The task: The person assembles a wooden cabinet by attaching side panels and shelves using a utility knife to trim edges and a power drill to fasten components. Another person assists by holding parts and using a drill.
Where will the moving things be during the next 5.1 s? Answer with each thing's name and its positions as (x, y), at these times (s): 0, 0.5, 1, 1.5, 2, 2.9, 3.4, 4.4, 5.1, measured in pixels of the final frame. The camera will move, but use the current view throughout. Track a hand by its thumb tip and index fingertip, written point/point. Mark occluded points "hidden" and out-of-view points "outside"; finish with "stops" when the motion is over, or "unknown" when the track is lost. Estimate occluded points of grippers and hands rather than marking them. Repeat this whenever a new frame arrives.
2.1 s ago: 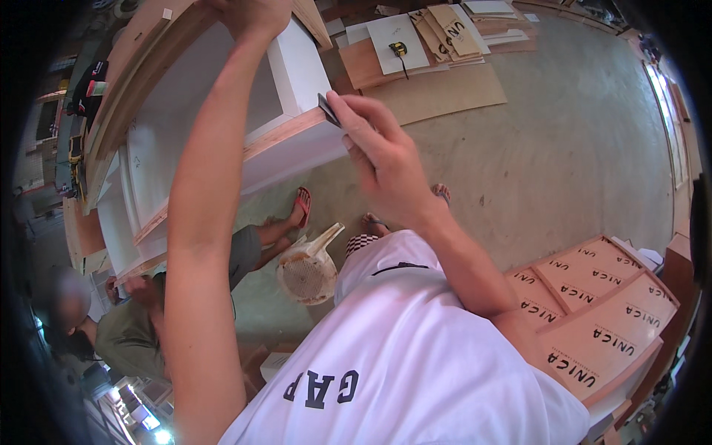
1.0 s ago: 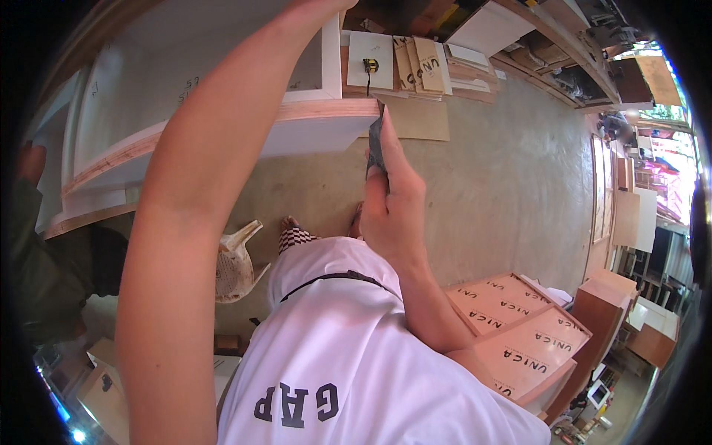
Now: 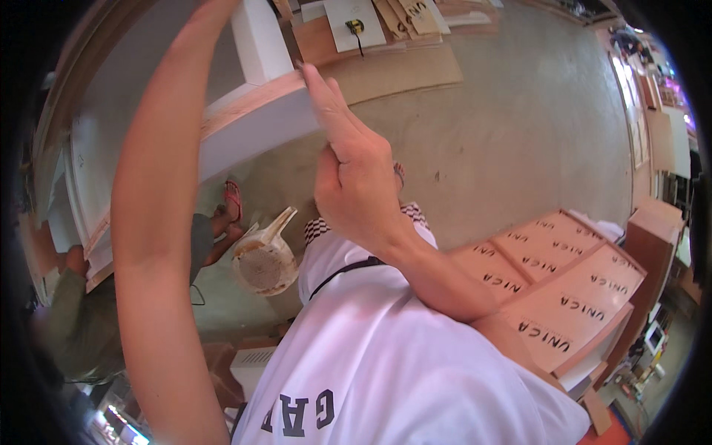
small dark flat blade: (316, 98) (303, 89) (317, 102) (284, 96) hidden hidden (352, 120) (333, 86) (309, 92)
right hand: (337, 147)/(310, 64) (324, 159)/(309, 83) (326, 159)/(320, 94) (309, 156)/(307, 90) (326, 157)/(321, 108) (346, 155)/(342, 134) (342, 132)/(347, 90) (341, 128)/(326, 66) (334, 146)/(323, 88)

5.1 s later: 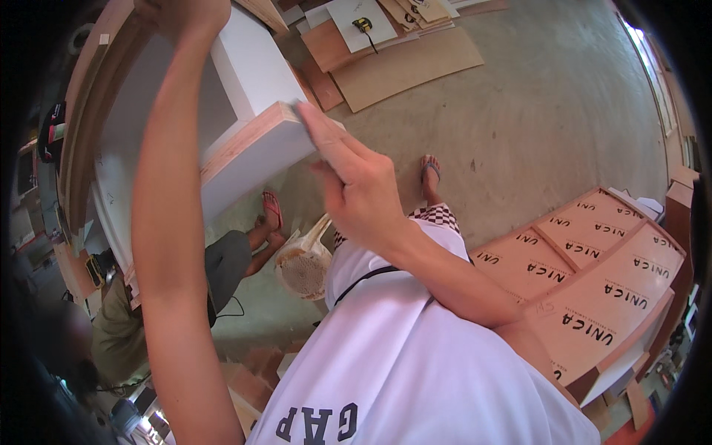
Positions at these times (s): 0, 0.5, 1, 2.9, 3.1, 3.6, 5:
small dark flat blade: (299, 112) (281, 115) (288, 116) hidden hidden (357, 108) hidden
white drawer with plywood-edged front: (211, 117) (211, 117) (211, 117) (211, 117) (211, 117) (211, 117) (176, 154)
right hand: (337, 160)/(309, 107) (329, 171)/(300, 105) (329, 178)/(310, 112) (322, 173)/(318, 122) (317, 171)/(313, 121) (341, 107)/(342, 111) (494, 146)/(493, 156)

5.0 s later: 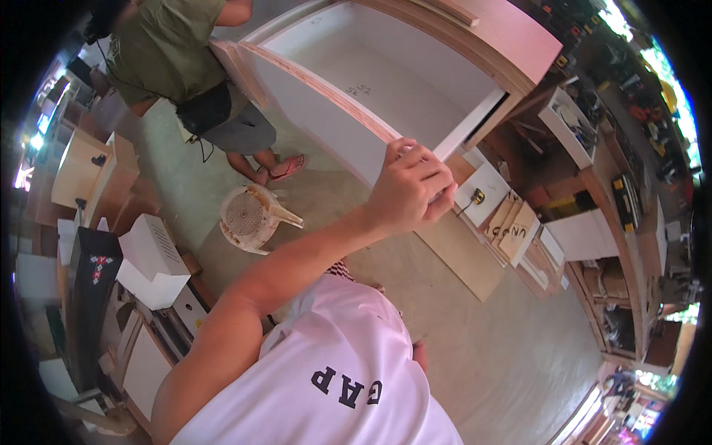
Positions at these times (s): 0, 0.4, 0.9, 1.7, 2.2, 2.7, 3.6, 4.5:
small dark flat blade: hidden (533, 201) (463, 141) (401, 168) hidden hidden hidden (372, 157)
white drawer with plywood-edged front: (373, 95) (365, 90) (403, 100) stops
left hand: (450, 187)/(446, 187) (454, 204)/(452, 196) (438, 217)/(438, 212) (358, 176)/(378, 151) (362, 172)/(373, 158) (359, 174)/(373, 158) (357, 183)/(373, 167) (331, 168)/(340, 160)
right hand: (424, 336)/(417, 339) (547, 189)/(542, 169) (458, 158)/(444, 118) (409, 179)/(391, 142) (335, 139)/(325, 90) (340, 147)/(340, 97) (330, 183)/(328, 119) (378, 168)/(358, 142)

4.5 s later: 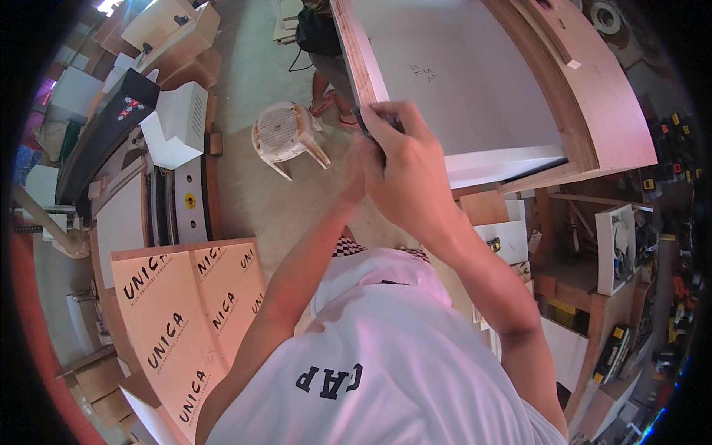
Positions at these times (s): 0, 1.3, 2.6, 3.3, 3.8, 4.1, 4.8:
small dark flat blade: (369, 131) (339, 47) (328, 8) (333, 40) (343, 49) (333, 1) (329, 6)
white drawer with plywood-edged front: (439, 83) (410, 74) (405, 65) (390, 57) (404, 68) (425, 70) (393, 39)
left hand: (358, 128)/(375, 127) outside outside outside/(332, 1) (335, 0)/(328, 1) (349, 4)/outside (320, 5)/(344, 15)
right hand: (368, 146)/(365, 110) (343, 84)/(347, 42) (311, 46)/(340, 14) (303, 89)/(338, 34) (313, 104)/(340, 41) (309, 42)/(345, 3) (306, 49)/(336, 5)

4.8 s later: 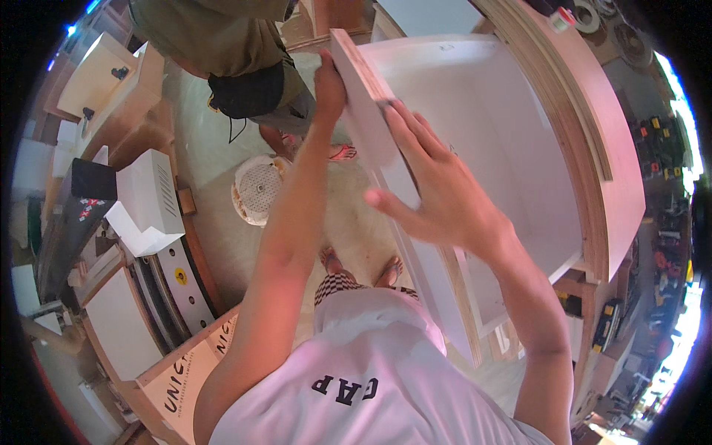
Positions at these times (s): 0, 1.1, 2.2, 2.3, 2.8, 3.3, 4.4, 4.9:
small dark flat blade: (387, 109) (337, 31) (345, 53) (338, 40) (400, 136) (454, 250) (469, 395) (404, 343)
white drawer with plywood-edged front: (462, 161) (475, 169) (474, 167) (475, 170) (476, 170) (465, 181) (470, 184) (470, 184)
left hand: (321, 51)/(350, 63) (345, 56)/(367, 67) (335, 59)/(359, 68) (339, 56)/(363, 66) (340, 53)/(360, 61) (347, 51)/(364, 55) (496, 410)/(532, 388) (428, 343)/(439, 275)
right hand: (366, 192)/(393, 103) (309, 86)/(352, 29) (322, 113)/(358, 40) (323, 104)/(360, 36) (312, 56)/(345, 13) (445, 305)/(458, 253) (469, 400)/(474, 393) (454, 359)/(457, 348)

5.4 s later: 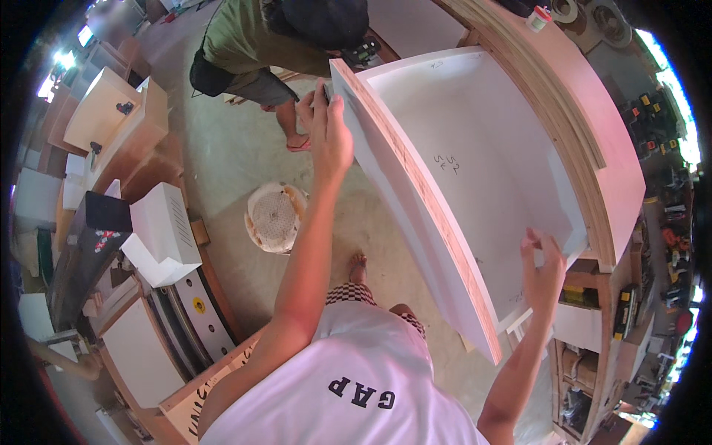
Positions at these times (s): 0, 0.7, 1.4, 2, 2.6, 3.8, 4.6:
small dark flat blade: (327, 96) (323, 79) (323, 76) (343, 76) (332, 50) (333, 203) (387, 164)
white drawer with plywood-edged front: (462, 178) (459, 177) (458, 177) (461, 175) (452, 180) (435, 189) (416, 138)
left hand: (331, 95)/(321, 80) (327, 74)/(322, 62) (330, 78)/(324, 65) (341, 78)/(337, 64) (327, 54)/(316, 39) (328, 174)/(328, 169) (356, 104)/(359, 83)
right hand: (528, 240)/(532, 231) (521, 244)/(526, 237) (520, 245)/(524, 239) (522, 247)/(525, 240) (522, 251)/(527, 244) (332, 312)/(353, 295) (388, 182)/(390, 142)

